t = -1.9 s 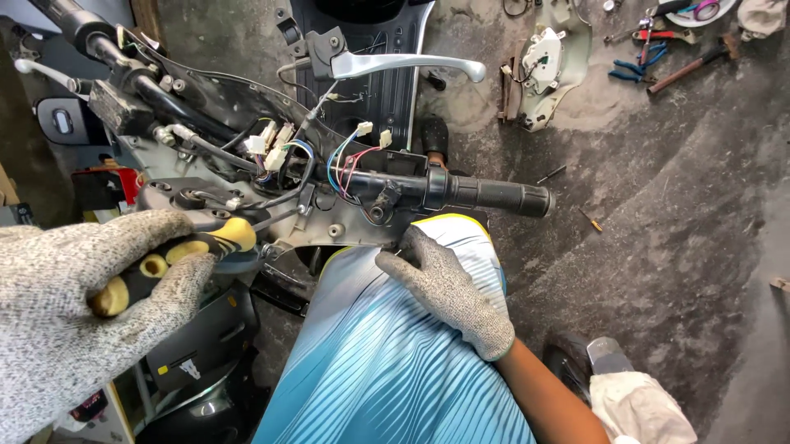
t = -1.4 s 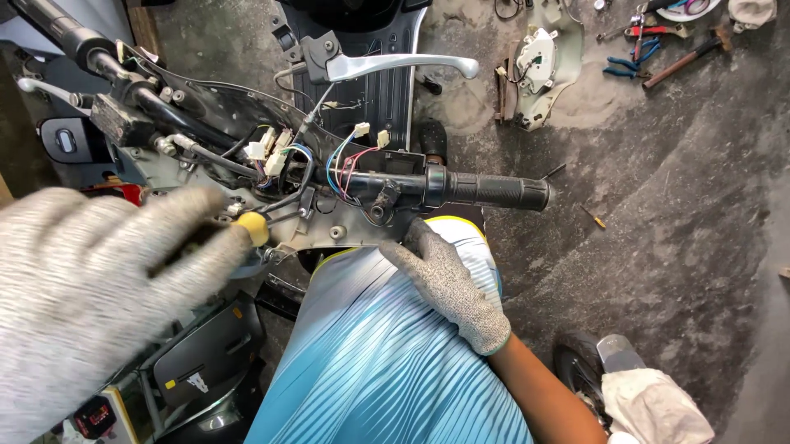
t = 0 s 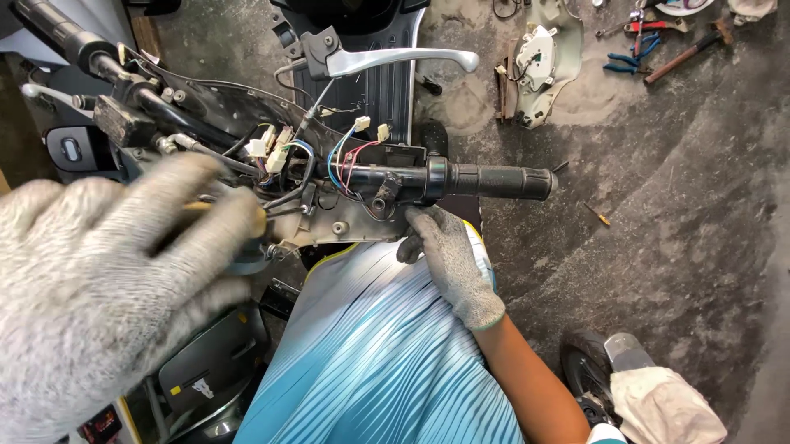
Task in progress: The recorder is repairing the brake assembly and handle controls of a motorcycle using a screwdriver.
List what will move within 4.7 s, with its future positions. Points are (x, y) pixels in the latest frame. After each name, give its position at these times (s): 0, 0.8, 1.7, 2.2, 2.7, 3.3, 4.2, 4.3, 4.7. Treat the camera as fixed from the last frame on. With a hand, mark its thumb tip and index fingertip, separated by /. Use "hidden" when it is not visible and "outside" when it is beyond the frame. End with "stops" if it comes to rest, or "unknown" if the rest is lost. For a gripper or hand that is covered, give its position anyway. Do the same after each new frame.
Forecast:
yellow and black screwdriver: (237, 222) (230, 226) (260, 218) (251, 207) (251, 203) (247, 184) (151, 135) (121, 107) outside
left hand: (242, 308)/(236, 215) (224, 281)/(203, 185) (259, 293)/(257, 208) (228, 286)/(254, 195) (215, 275)/(260, 196) (235, 239)/(221, 175) (234, 134)/(228, 126) (205, 107)/(200, 101) outside
right hand: (411, 212)/(401, 224) (407, 209)/(402, 220) (412, 204)/(405, 214) (414, 204)/(416, 202) (417, 203)/(416, 204) (446, 228)/(440, 220) (441, 171)/(431, 163) (498, 152)/(486, 150) outside

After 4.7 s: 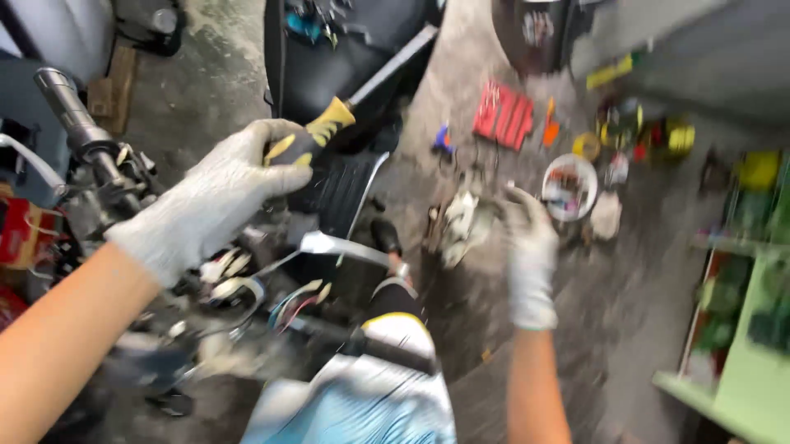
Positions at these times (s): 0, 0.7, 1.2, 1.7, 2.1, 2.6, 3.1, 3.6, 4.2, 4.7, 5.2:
yellow and black screwdriver: (331, 122) (373, 28) outside outside outside outside hidden hidden hidden hidden hidden
black brake lever with teal reservoir: (311, 25) (311, 25) (358, 39) (372, 27) (382, 22) outside outside (223, 433) (216, 419) (238, 391) (246, 388)
left hand: (306, 172)/(301, 133) (410, 27)/(411, 49) outside outside (297, 107)/(277, 72) (266, 429)/(279, 395) outside (200, 426)/(222, 389) (211, 418)/(229, 373) (215, 403)/(234, 358) (221, 405)/(239, 348)
right hand: (507, 199)/(508, 185) (395, 109)/(407, 97) (397, 110)/(402, 108) (399, 87)/(402, 84) (421, 106)/(424, 107) (458, 384)/(437, 377) (320, 393)/(325, 362) (294, 355)/(299, 345) (315, 387)/(311, 377) outside/(335, 395) (321, 436)/(326, 407)

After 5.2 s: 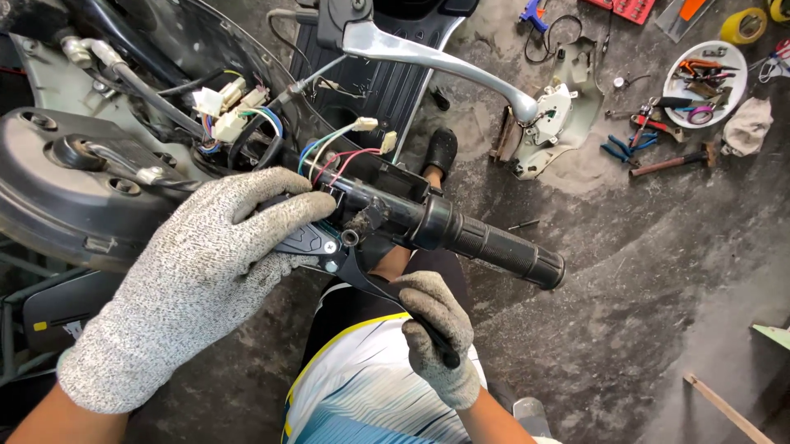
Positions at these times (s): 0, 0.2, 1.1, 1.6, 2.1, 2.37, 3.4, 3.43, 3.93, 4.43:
black brake lever with teal reservoir: (328, 254) (329, 253) (332, 246) (330, 249) (344, 259) (367, 251) (366, 222) stops
left hand: (293, 269)/(324, 199) (293, 266)/(322, 197) (296, 257)/(326, 196) (291, 259)/(313, 185) (351, 171)/(301, 160) (320, 136)/(306, 124) (333, 243)/(349, 170) (332, 241)/(347, 169) (328, 231)/(346, 165) (330, 228)/(354, 156)
right hand: (402, 325)/(404, 294) (405, 320)/(404, 290) (403, 328)/(448, 199) (397, 314)/(443, 191) (390, 313)/(452, 201) (388, 317)/(429, 257) (410, 282)/(416, 242) (411, 281)/(419, 241) (452, 235)/(475, 162) (448, 239)/(479, 153)

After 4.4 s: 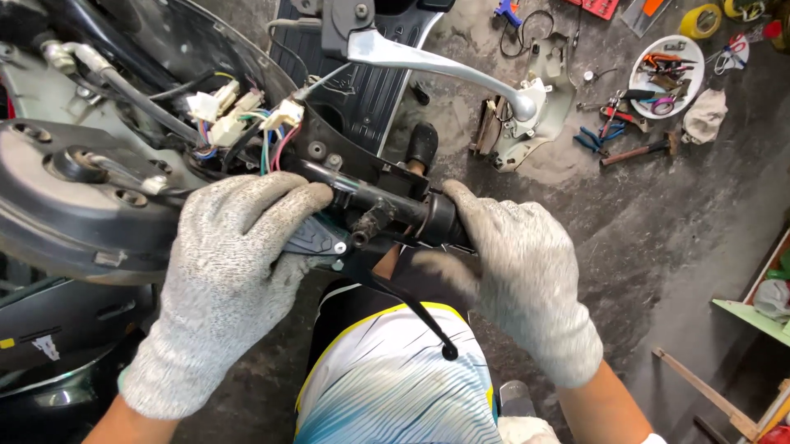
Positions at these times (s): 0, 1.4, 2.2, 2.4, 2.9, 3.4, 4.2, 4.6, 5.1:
black brake lever with teal reservoir: (336, 252) (335, 323) (356, 335) (354, 340) (349, 328) (330, 326) (378, 388) (338, 417) outside
left hand: (302, 259)/(323, 191) (338, 309)/(303, 275) (323, 324)/(355, 294) (319, 330)/(351, 301) (322, 322)/(314, 279) (335, 324)/(285, 288) (376, 409)/(345, 388) outside/(273, 438) outside
right hand: (422, 265)/(451, 180) (426, 272)/(426, 245) (468, 278)/(460, 244) (472, 272)/(455, 243) (402, 309)/(454, 260) (441, 332)/(445, 261) (437, 205)/(437, 136) (474, 228)/(477, 140) outside

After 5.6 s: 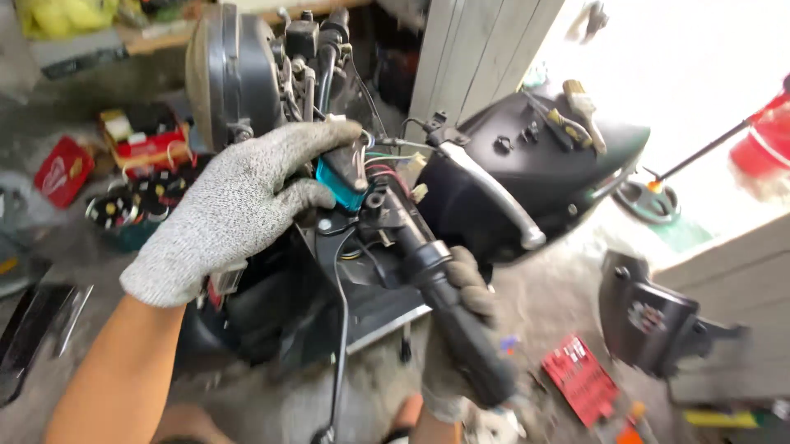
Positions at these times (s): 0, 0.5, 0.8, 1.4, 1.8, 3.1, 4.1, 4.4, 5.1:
black brake lever with teal reservoir: (338, 210) (339, 275) (295, 271) outside outside (455, 372) (553, 429) (483, 394) (343, 365)
left hand: (329, 201)/(348, 126) (341, 289)/(353, 223) (295, 290)/(314, 221) outside/(344, 405) (394, 417)/(387, 386) (429, 340)/(443, 375) (467, 378)/(473, 410) (438, 413)/(426, 432) (310, 376)/(329, 296)
right hand: (499, 351)/(465, 287) outside/(428, 433) outside outside outside (456, 411)/(443, 431) outside (450, 438)/outside (353, 439)/(378, 412)

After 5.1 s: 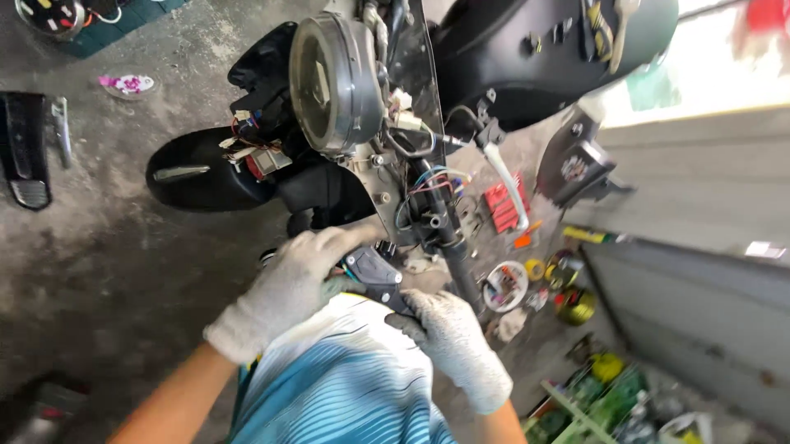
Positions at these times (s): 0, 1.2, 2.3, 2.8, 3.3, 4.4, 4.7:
black brake lever with teal reservoir: (380, 281) (393, 223) (408, 215) (403, 213) (413, 213) stops
left hand: (363, 296)/(374, 236) (399, 213)/(431, 177) (426, 221)/(467, 180) (423, 227)/(460, 182) (418, 235)/(453, 182) (412, 303)/(408, 285) (449, 284)/(432, 272)
right hand: (388, 325)/(400, 304) (419, 317)/(420, 302) (422, 297)/(413, 280) (412, 298)/(409, 289) (417, 302)/(412, 302) (479, 309)/(463, 300) (525, 242)/(511, 233)

